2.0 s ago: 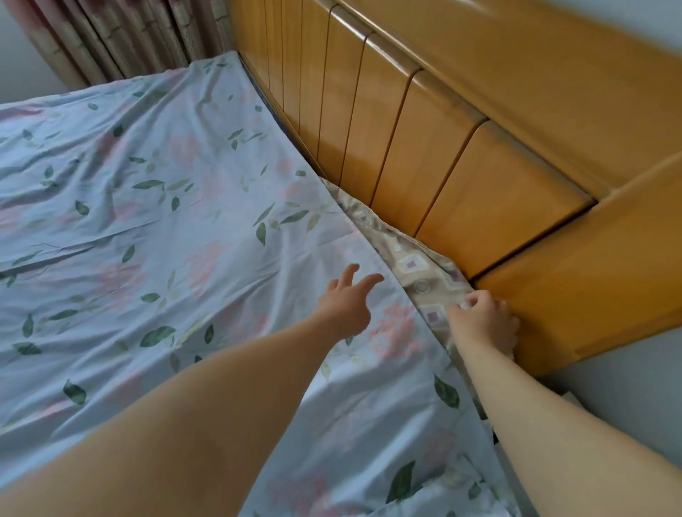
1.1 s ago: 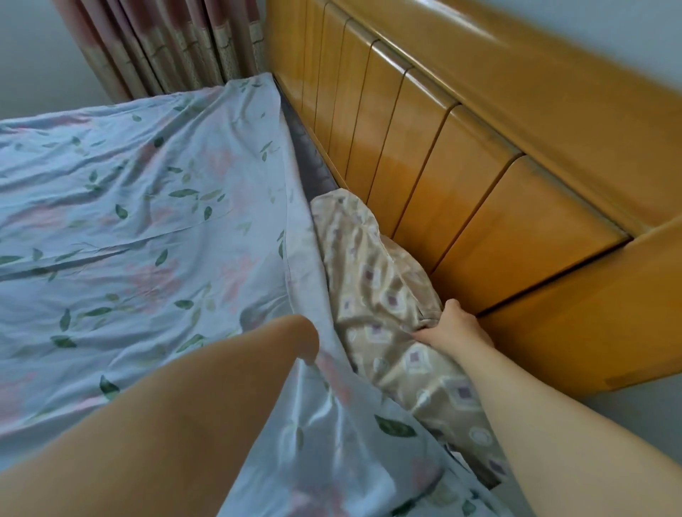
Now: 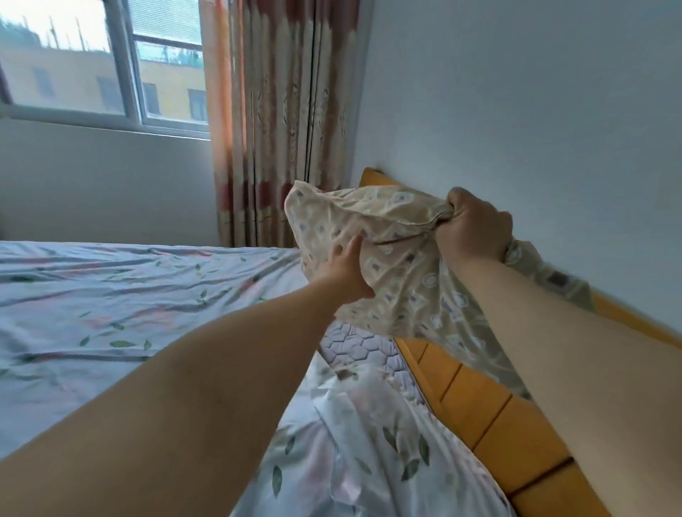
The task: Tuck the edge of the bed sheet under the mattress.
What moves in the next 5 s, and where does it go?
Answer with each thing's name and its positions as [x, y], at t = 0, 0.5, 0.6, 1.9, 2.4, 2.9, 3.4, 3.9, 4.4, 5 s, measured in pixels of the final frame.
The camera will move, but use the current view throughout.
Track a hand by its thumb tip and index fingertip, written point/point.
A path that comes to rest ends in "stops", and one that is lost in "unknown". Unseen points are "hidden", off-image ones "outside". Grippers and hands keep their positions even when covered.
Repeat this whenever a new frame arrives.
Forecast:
beige diamond-patterned pillow: [416, 279] [256, 330] [226, 343] [104, 433] stops
pale blue floral pillow: [400, 448] [400, 448] [400, 448] [400, 448] [400, 448] [400, 448] [453, 424] [424, 307] [231, 228] [60, 414]
pale blue floral bed sheet: [117, 320] [117, 320] [117, 320] [184, 311] [290, 352] stops
left hand: [375, 293]/[358, 232] [191, 239]/[197, 263] [144, 256]/[151, 278] [300, 366]/[297, 363] [424, 478]/[415, 471] [425, 508]/[409, 497] [456, 441]/[437, 430] [393, 258]/[404, 295] [197, 194]/[206, 196] [124, 342]/[127, 343]
right hand: [453, 215]/[444, 211] [231, 245]/[228, 250] [187, 263]/[183, 266] [325, 379]/[325, 383] [468, 505]/[469, 509] [468, 515]/outside [477, 403]/[501, 402] [406, 243]/[423, 237] [203, 197]/[220, 187] [173, 369]/[168, 373]

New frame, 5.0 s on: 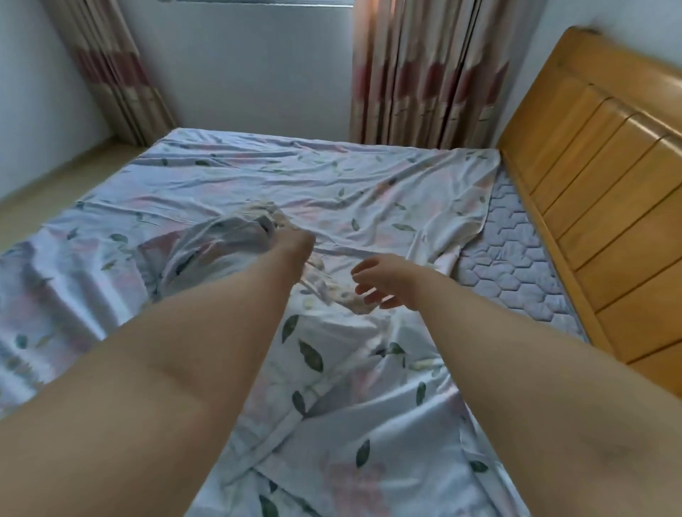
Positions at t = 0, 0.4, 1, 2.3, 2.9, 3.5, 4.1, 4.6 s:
pale blue floral bed sheet: [288, 197] [288, 197] [443, 361] [539, 492] [549, 479] [561, 474] [592, 483] [609, 482]
left hand: [307, 239]/[312, 242] [420, 334]/[423, 338] [486, 432]/[479, 424] [595, 460]/[606, 447] [581, 432]/[573, 421] [590, 413]/[586, 421] [631, 431]/[626, 420] [584, 457]/[581, 429]
right hand: [356, 277]/[349, 279] [473, 373]/[472, 376] [531, 485]/[524, 489] outside outside outside outside outside

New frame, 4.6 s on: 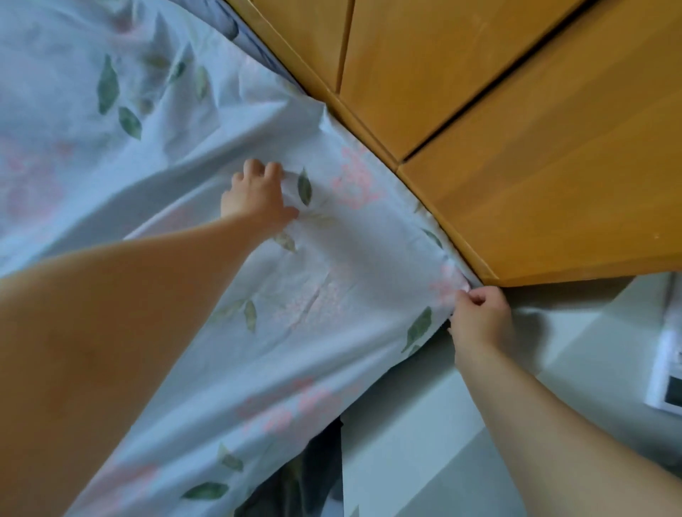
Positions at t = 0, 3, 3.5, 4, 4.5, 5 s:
pale blue floral bed sheet: [245, 288] [165, 156] [65, 126] outside stops
left hand: [294, 205]/[277, 166] outside [47, 105]/[15, 70] [24, 162]/outside outside outside
right hand: [471, 293]/[464, 296] outside [45, 92]/[19, 49] [18, 85]/[23, 45] outside outside

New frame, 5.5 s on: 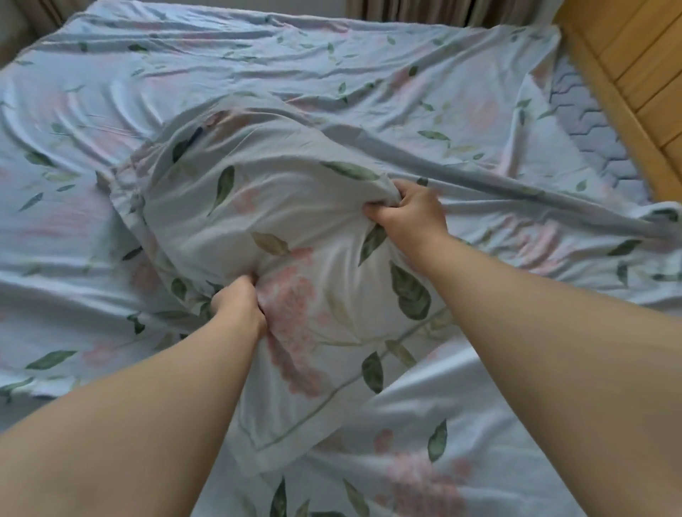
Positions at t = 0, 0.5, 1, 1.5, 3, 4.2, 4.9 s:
pale blue floral pillow: [298, 267] [600, 267] [677, 389] [659, 399] [596, 433] hidden hidden
left hand: [260, 277]/[255, 273] [611, 187]/[633, 188] outside outside/[671, 351] outside outside outside
right hand: [367, 203]/[361, 197] outside outside outside outside outside outside

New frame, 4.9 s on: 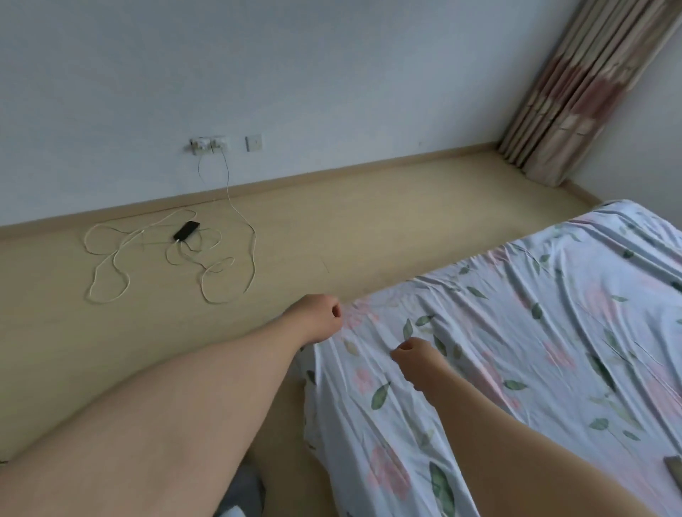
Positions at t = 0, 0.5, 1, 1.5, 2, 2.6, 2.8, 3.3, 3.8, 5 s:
pale blue floral bed sheet: [554, 352] [554, 352] [554, 352] [554, 352] [554, 352] [554, 352] [554, 352] [554, 352] [662, 222] outside
left hand: [340, 316]/[337, 317] [315, 182]/[315, 188] [395, 122]/[394, 127] [477, 98]/[476, 104] [571, 101]/[568, 108] [649, 104]/[646, 110] outside/[680, 126] outside [623, 198]/[615, 199] [655, 183]/[645, 190]
right hand: [395, 351]/[395, 356] [339, 216]/[336, 218] [406, 148]/[405, 155] [475, 124]/[472, 128] [574, 119]/[571, 124] [642, 122]/[641, 115] [674, 140]/[674, 135] [678, 172]/[680, 166] [609, 192]/[615, 188] [642, 185]/[644, 180]

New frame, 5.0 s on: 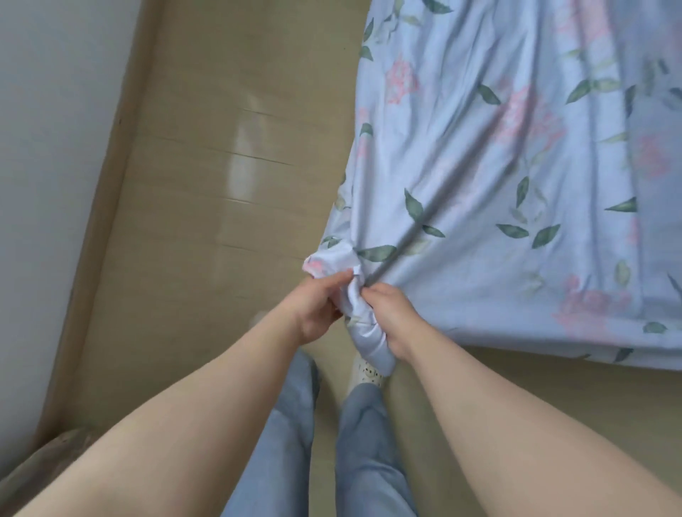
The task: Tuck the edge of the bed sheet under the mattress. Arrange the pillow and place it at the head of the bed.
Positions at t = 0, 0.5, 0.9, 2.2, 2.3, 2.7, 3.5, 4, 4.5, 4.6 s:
pale blue floral bed sheet: [522, 181] [485, 199] [640, 26] stops
left hand: [351, 266]/[354, 269] [241, 308]/[195, 285] [261, 231]/[254, 221] outside outside outside outside outside outside outside
right hand: [358, 288]/[350, 294] [330, 320]/[327, 328] [335, 269]/[327, 277] outside outside outside outside outside outside outside

